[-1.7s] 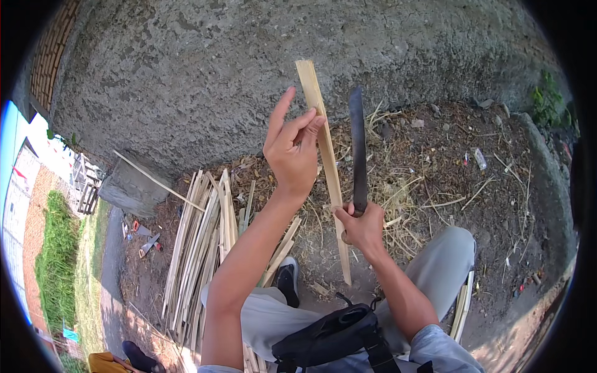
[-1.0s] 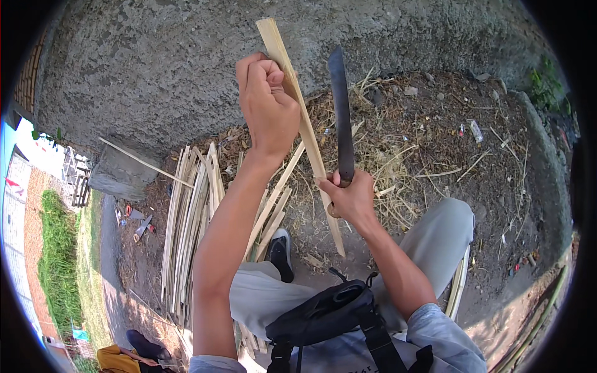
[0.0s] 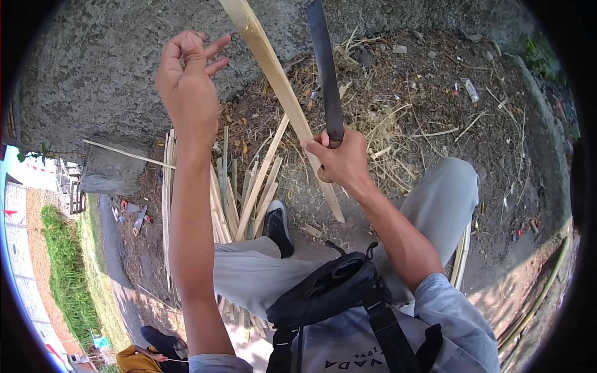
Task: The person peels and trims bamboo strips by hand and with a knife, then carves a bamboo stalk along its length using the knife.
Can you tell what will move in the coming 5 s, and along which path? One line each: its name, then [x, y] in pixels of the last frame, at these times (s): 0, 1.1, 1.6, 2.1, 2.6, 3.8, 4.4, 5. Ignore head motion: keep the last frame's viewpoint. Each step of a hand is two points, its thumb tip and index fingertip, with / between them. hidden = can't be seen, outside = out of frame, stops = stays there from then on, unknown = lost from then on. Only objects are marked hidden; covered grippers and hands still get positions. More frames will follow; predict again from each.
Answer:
dark-bladed machete: [328, 84] [466, 110] [478, 112] [486, 117] [501, 137] [481, 126] [484, 131] [478, 127]
flat bamboo strip, green on one side: [297, 117] [369, 111] [371, 120] [379, 124] [418, 141] [389, 146] [384, 145] [369, 145]
left hand: [189, 33]/[205, 31] [264, 171]/[243, 153] [258, 171]/[248, 159] [261, 166]/[260, 159] [239, 151]/[249, 157] [264, 184]/[258, 168] [242, 177]/[246, 177] [233, 180]/[233, 184]
right hand: [309, 141]/[328, 147] [456, 87]/[452, 85] [465, 89]/[459, 88] [477, 93]/[472, 91] [493, 109]/[487, 107] [488, 113]/[482, 110] [489, 121]/[486, 114] [481, 120]/[478, 112]

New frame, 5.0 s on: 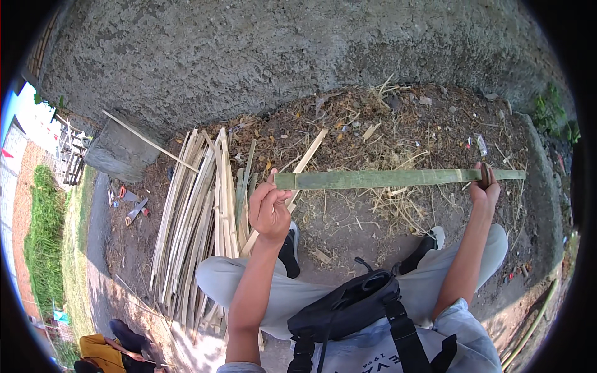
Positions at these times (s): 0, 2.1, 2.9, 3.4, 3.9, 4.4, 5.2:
dark-bladed machete: [486, 175] [395, 149] [300, 179] [248, 176] [277, 173] [277, 178] [282, 173]
flat bamboo strip, green on one side: [401, 177] [317, 172] [325, 173] [317, 171] [319, 176] stops
left hand: [280, 185]/[281, 188] [197, 229]/[175, 198] [285, 188]/[290, 181] [279, 195]/[273, 197] [281, 198]/[279, 203] [273, 199]/[276, 202] [273, 201]/[273, 205]
right hand: [489, 169]/[487, 162] [402, 139]/[396, 137] [346, 243]/[343, 239] [327, 248]/[328, 234] [330, 243]/[336, 238] [325, 235]/[334, 232] [335, 232]/[342, 234]

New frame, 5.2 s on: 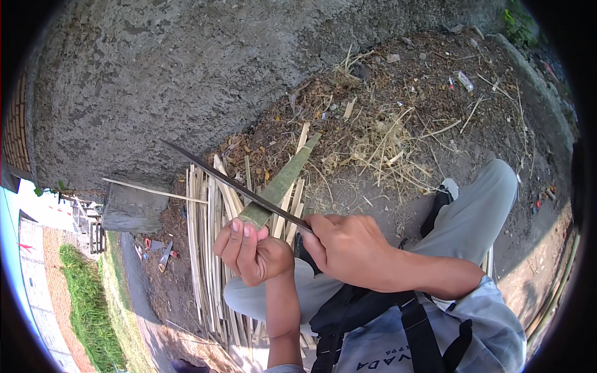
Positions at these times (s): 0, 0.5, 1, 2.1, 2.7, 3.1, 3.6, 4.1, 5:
dark-bladed machete: [248, 194] [246, 196] [237, 210] [224, 212] [266, 194] [243, 212] [247, 200] [272, 199] [251, 199]
left hand: [247, 220]/[246, 225] [262, 227]/[261, 230] [264, 233]/[262, 236] [277, 229]/[273, 234] [274, 232]/[273, 238] [272, 230]/[268, 233] [268, 226]/[265, 234] [261, 231]/[259, 235] [255, 238]/[248, 238]
right hand: [311, 230]/[322, 228] [307, 235]/[320, 233] [299, 230]/[318, 229] [306, 227]/[325, 226] [324, 220]/[338, 218] [319, 236]/[330, 233] [306, 240]/[321, 237] [311, 233]/[323, 232] [303, 239]/[313, 236]

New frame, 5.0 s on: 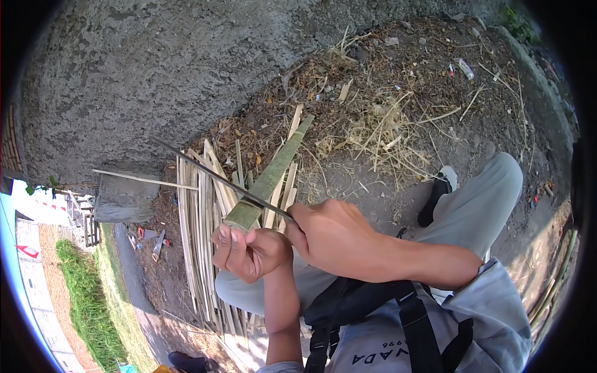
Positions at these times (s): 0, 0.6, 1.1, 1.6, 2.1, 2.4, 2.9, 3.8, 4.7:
dark-bladed machete: [238, 189] [302, 177] [372, 138] [375, 131] [371, 141] [363, 142] [362, 183] [469, 26] hidden
flat bamboo strip, green on one side: [271, 175] [270, 178] [249, 172] [186, 182] [214, 218] [209, 218] [228, 225] [350, 60] [510, 232]
left hand: [244, 233]/[236, 233] [234, 239]/[227, 239] [212, 216]/[173, 228] [55, 213]/[62, 222] [89, 211]/[95, 219] [75, 231]/[86, 230] [96, 256]/[108, 253] [186, 215]/[193, 207] [173, 248]/[174, 245]
right hand: [297, 234]/[308, 230] [326, 191]/[337, 196] [392, 164]/[401, 174] [390, 158]/[399, 169] [383, 164]/[394, 176] [378, 173]/[391, 179] [360, 201]/[361, 180] [461, 87]/[467, 83] [500, 226]/[501, 233]

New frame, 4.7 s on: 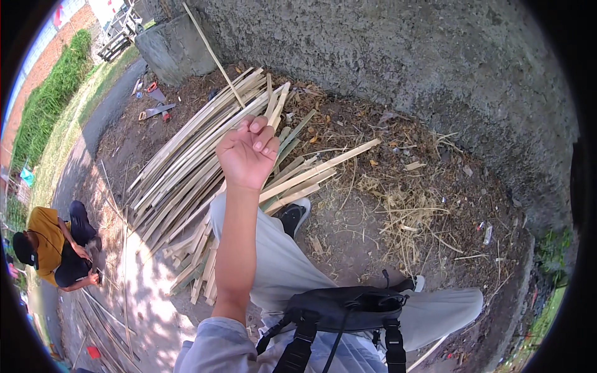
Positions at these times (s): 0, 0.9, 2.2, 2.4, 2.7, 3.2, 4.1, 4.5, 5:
dark-bladed machete: hidden hidden [437, 236] [419, 247] [422, 255] [419, 258] [414, 265] [417, 265] [416, 260]
rough green bamboo strip with nodes: hidden hidden [240, 162] [240, 162] [240, 162] [240, 162] [232, 160] [240, 155] [234, 146]
left hand: [242, 126]/[244, 124] [254, 129]/[251, 127] [215, 226]/[211, 218] [219, 230]/[217, 225] [218, 232]/[216, 227] [205, 227]/[199, 222] [200, 228]/[194, 231] [201, 227]/[196, 230] [183, 212]/[175, 213]
right hand: [424, 344]/[420, 351] [424, 334]/[424, 340] [446, 244]/[451, 239] [430, 258]/[434, 249] [424, 260]/[427, 252] [420, 261]/[423, 255] stops

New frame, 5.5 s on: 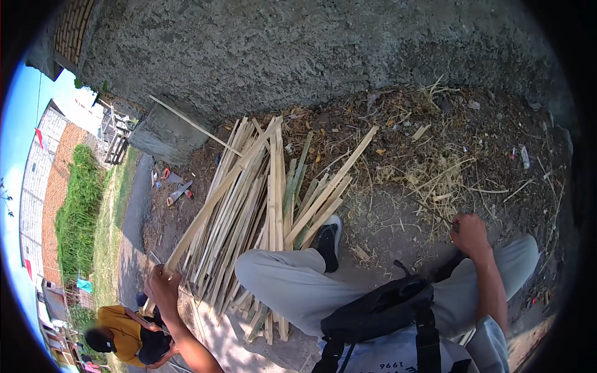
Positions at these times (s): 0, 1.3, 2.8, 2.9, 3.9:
dark-bladed machete: [453, 225] [448, 191] [421, 193] [420, 192] [360, 191]
rough green bamboo strip with nodes: [210, 205] [286, 156] [264, 159] [264, 159] [269, 172]
left hand: [174, 271]/[164, 266] [239, 124]/[257, 113] [249, 132]/[261, 151] [251, 130]/[263, 151] [271, 145]/[286, 163]
right hand: [458, 228]/[459, 224] [466, 209]/[466, 206] [433, 216]/[439, 217] [425, 208]/[430, 210] [377, 208]/[384, 218]

